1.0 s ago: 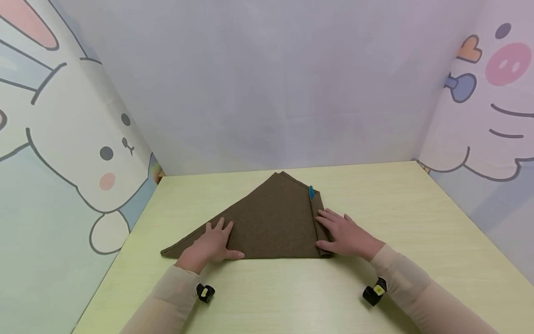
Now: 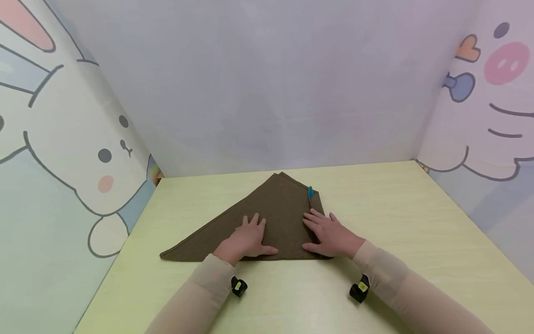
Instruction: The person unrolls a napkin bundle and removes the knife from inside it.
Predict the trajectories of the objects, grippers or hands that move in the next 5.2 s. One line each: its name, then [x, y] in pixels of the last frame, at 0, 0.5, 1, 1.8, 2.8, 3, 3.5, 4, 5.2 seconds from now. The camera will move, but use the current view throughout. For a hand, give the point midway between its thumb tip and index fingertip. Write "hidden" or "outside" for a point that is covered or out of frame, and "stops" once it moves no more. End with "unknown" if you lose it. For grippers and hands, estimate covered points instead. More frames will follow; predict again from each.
iridescent table knife: [310, 194] [312, 194] [313, 194] hidden [321, 196] [322, 196] [322, 198] [323, 199] [329, 200]

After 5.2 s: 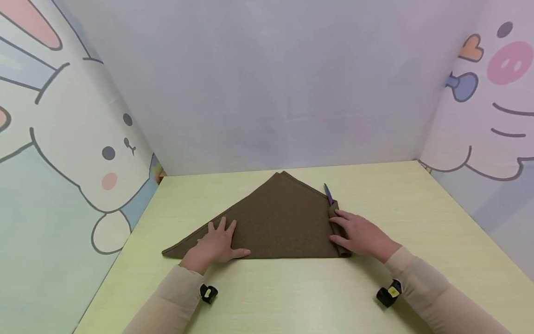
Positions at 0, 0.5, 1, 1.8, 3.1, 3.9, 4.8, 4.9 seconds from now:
left hand: [240, 239] [240, 238] [240, 239] [233, 240] [261, 241] unknown
right hand: [334, 232] [338, 230] [344, 230] [329, 233] [331, 234] [339, 230] [345, 229] [346, 229]

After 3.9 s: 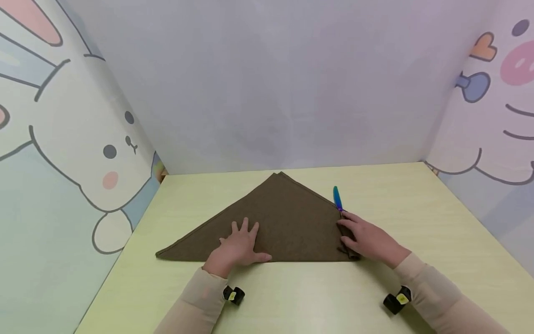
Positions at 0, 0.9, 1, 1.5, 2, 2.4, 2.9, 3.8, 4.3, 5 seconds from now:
iridescent table knife: [340, 206] [339, 209] [339, 209] [342, 213] [344, 214] [345, 211] [345, 212] [346, 211] [349, 211] [353, 211]
right hand: [343, 233] [349, 231] [350, 231] [354, 231] [357, 232] [360, 232] [358, 235] [358, 236] [362, 236] [367, 238]

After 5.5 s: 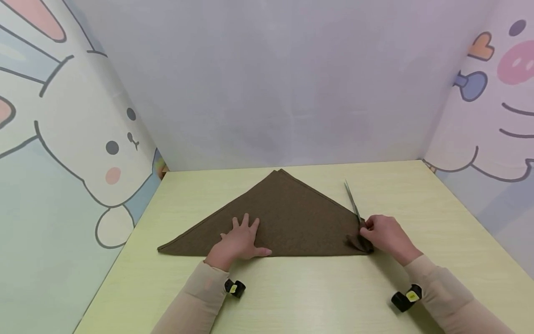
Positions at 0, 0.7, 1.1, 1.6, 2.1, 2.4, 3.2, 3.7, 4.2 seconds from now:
right hand: [368, 234] [372, 234] [374, 233] [360, 239] [351, 239] [355, 232] [373, 231] [377, 231] [391, 228]

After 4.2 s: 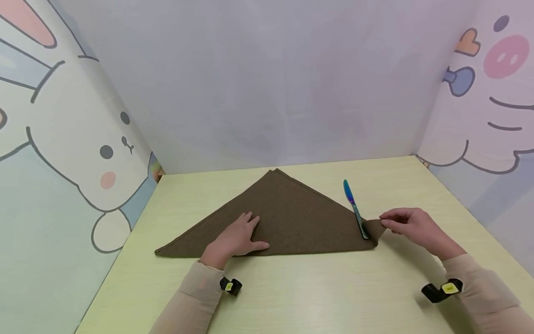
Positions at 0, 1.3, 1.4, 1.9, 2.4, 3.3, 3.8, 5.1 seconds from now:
right hand: [385, 223] [403, 239] [403, 239] [394, 230] [363, 221] [361, 226] [361, 220] [361, 217]

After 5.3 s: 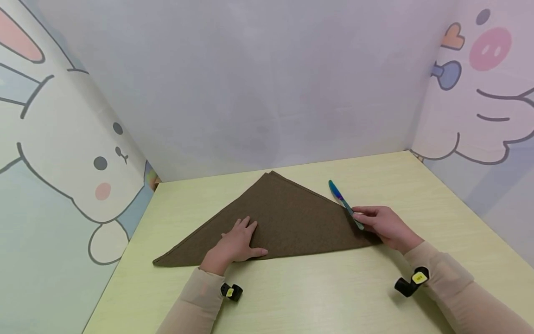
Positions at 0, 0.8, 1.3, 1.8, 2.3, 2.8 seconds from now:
iridescent table knife: [345, 204] [369, 183] [372, 186] [371, 190] [371, 192] hidden
right hand: [356, 214] [380, 195] [383, 196] [382, 200] [380, 202] unknown

